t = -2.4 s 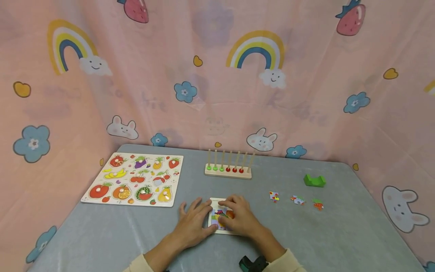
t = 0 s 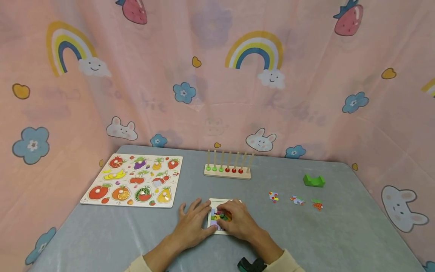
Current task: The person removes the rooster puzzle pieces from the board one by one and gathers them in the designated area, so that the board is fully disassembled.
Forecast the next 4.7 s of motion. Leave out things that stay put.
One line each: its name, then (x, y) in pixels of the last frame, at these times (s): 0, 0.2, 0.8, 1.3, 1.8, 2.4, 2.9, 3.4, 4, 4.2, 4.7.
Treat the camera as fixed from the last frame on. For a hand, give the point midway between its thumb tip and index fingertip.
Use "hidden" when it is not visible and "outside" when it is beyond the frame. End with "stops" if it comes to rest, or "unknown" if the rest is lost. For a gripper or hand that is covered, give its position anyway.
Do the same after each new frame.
light blue and purple tail puzzle piece: (217, 214) (217, 212) (226, 209) (243, 210) (260, 211) (274, 211) stops
right hand: (223, 214) (224, 212) (232, 209) (249, 208) (266, 210) (279, 209) (281, 212) (284, 209) (276, 197) (270, 197) (249, 197)

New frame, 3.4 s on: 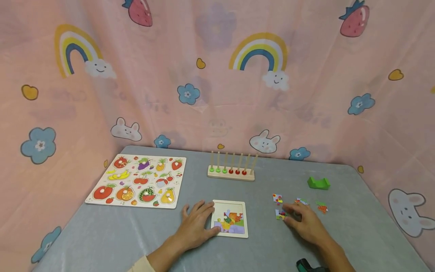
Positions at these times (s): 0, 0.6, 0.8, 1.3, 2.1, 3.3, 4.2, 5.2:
green and orange wing puzzle piece: (229, 218) (229, 218) (229, 218) (229, 218) (229, 218) (229, 215) (234, 213) (271, 208)
right hand: (288, 211) (280, 200) (274, 199) (253, 199) (234, 207) (235, 213) (240, 207) (275, 204)

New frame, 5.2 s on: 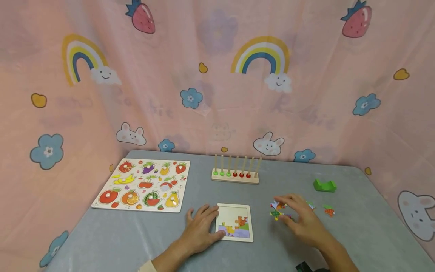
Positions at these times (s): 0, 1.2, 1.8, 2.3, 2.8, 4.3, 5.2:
green and orange wing puzzle piece: (276, 211) (310, 220) stops
right hand: (280, 207) (315, 216) (316, 218) (315, 209) (299, 201) (245, 213) (244, 222)

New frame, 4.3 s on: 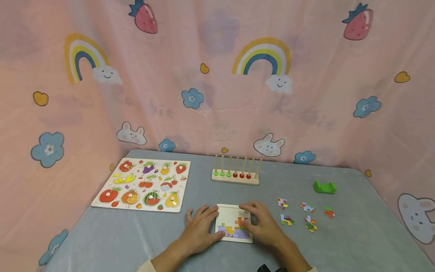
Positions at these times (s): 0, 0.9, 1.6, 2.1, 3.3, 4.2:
orange chest puzzle piece: (241, 221) (241, 221) (241, 219) (248, 217) (290, 212) (323, 221)
right hand: (245, 213) (244, 222) (248, 216) (255, 213) (297, 211) (329, 219)

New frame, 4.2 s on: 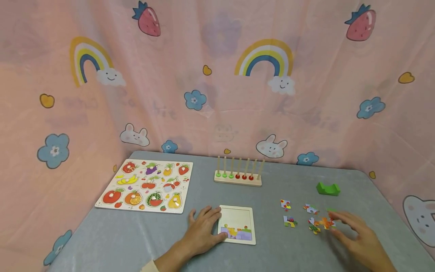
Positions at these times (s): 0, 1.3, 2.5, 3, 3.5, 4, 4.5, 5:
orange chest puzzle piece: (326, 223) (336, 229) stops
right hand: (333, 221) (345, 224) (336, 208) (318, 209) (292, 209) (265, 206) (247, 210) (237, 220)

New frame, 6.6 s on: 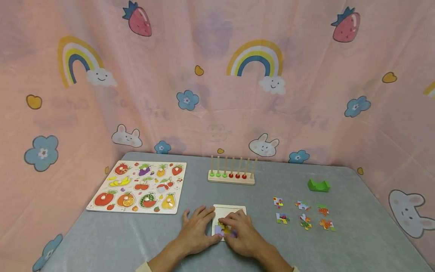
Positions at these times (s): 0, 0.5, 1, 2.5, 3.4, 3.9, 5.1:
lavender corner puzzle piece: (219, 229) (220, 229) (224, 228) (265, 227) (284, 237) (284, 238) (283, 241)
right hand: (228, 227) (227, 227) (231, 226) (271, 225) (289, 234) (289, 235) (284, 223)

